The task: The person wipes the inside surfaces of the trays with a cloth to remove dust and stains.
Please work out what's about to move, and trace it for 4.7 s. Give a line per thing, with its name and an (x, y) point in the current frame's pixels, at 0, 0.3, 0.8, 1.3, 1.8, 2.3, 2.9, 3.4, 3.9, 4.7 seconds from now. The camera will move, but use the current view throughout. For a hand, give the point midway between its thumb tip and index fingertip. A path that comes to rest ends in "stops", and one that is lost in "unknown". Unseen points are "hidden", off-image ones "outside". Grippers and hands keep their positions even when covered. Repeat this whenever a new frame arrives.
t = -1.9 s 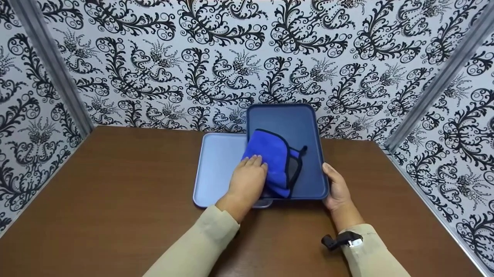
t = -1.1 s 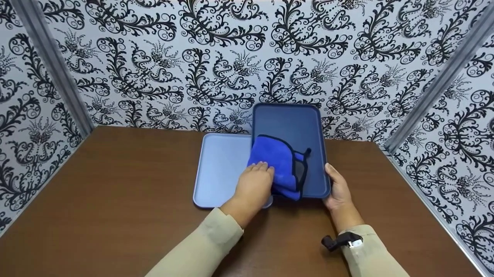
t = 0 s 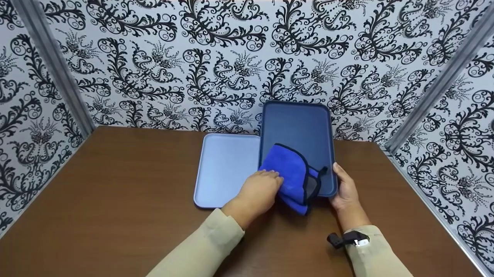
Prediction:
dark blue tray: (298, 148) (301, 148) (305, 148) (313, 150) (317, 158) (314, 165) (316, 167) stops
blue cloth with black trim: (290, 176) (291, 176) (293, 178) (291, 182) (258, 179) (228, 173) (214, 166) (211, 166) (211, 166) (204, 161)
left hand: (279, 186) (279, 185) (279, 188) (279, 181) (249, 166) (220, 157) (205, 152) (201, 152) (201, 152) (193, 147)
right hand: (332, 165) (335, 164) (340, 164) (348, 166) (352, 169) (349, 172) (348, 174) (351, 178) (352, 177) (301, 154)

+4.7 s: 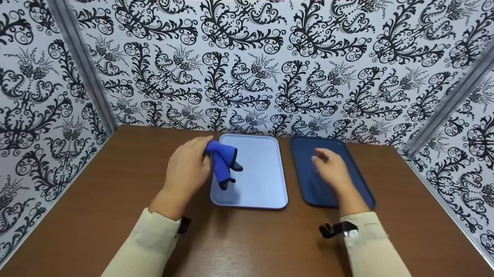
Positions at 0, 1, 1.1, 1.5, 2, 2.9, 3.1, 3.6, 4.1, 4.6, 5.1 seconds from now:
light blue tray: (249, 170) (249, 170) (249, 170) (249, 170) (252, 170) (250, 171) (248, 175) (251, 163) (260, 154) (259, 154) (256, 155)
blue cloth with black trim: (222, 160) (223, 161) (223, 161) (224, 162) (224, 162) (219, 156) (213, 149) (223, 162) (226, 157) (226, 160) (229, 163)
left hand: (211, 146) (214, 147) (214, 147) (215, 148) (214, 148) (205, 146) (197, 144) (209, 155) (224, 168) (226, 179) (237, 182)
right hand: (316, 156) (281, 175) (281, 176) (282, 180) (286, 174) (283, 180) (283, 182) (284, 174) (292, 168) (289, 167) (286, 167)

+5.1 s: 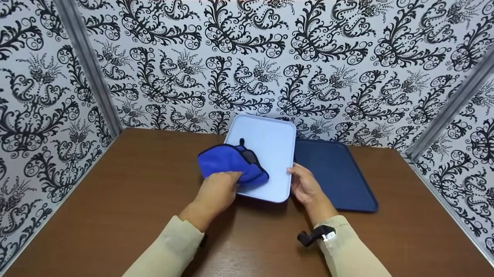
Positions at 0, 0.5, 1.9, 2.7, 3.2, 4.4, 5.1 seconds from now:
light blue tray: (258, 157) (252, 157) (251, 156) (249, 159) (246, 161) (230, 165) (229, 169)
blue cloth with black trim: (232, 165) (247, 171) (245, 167) (225, 156) (220, 155) (236, 160) (228, 156)
left hand: (240, 184) (255, 187) (252, 186) (232, 174) (227, 171) (247, 180) (238, 175)
right hand: (288, 170) (283, 170) (283, 168) (280, 170) (277, 170) (264, 174) (264, 176)

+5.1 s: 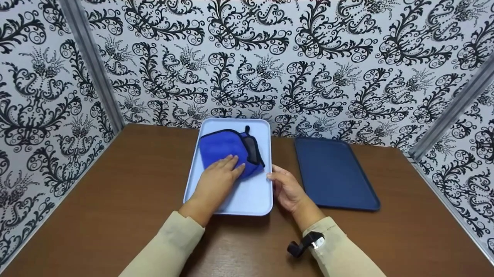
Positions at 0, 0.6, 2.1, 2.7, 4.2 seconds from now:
blue cloth with black trim: (230, 153) (220, 150) (229, 155) (236, 157) (205, 138)
left hand: (240, 172) (230, 166) (241, 171) (250, 176) (210, 152)
right hand: (266, 173) (268, 174) (257, 176) stops

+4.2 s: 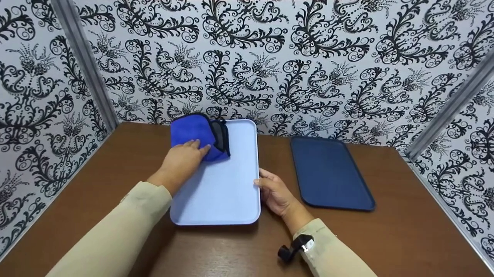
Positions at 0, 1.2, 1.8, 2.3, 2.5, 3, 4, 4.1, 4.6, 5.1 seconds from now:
blue cloth with black trim: (200, 138) (218, 135) (239, 133) (246, 134) (243, 134) (226, 130) (213, 131) (214, 131) (225, 135) (235, 138)
left hand: (205, 151) (229, 146) (251, 145) (251, 149) (244, 147) (224, 142) (218, 144) (220, 144) (232, 148) (243, 152)

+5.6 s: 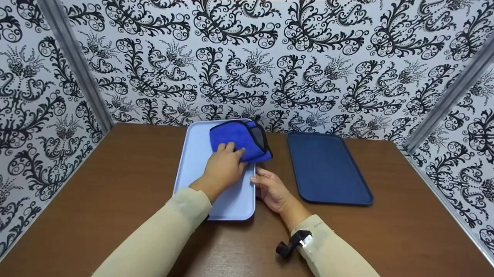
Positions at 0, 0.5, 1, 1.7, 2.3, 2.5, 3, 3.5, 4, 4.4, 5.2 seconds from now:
blue cloth with black trim: (239, 142) (241, 144) (233, 144) (215, 143) (210, 144) (210, 144) (216, 145) (226, 147) (234, 150) (233, 153) (221, 155)
left hand: (247, 157) (243, 162) (231, 159) (214, 157) (210, 157) (211, 159) (220, 162) (232, 163) (239, 165) (233, 168) (219, 168)

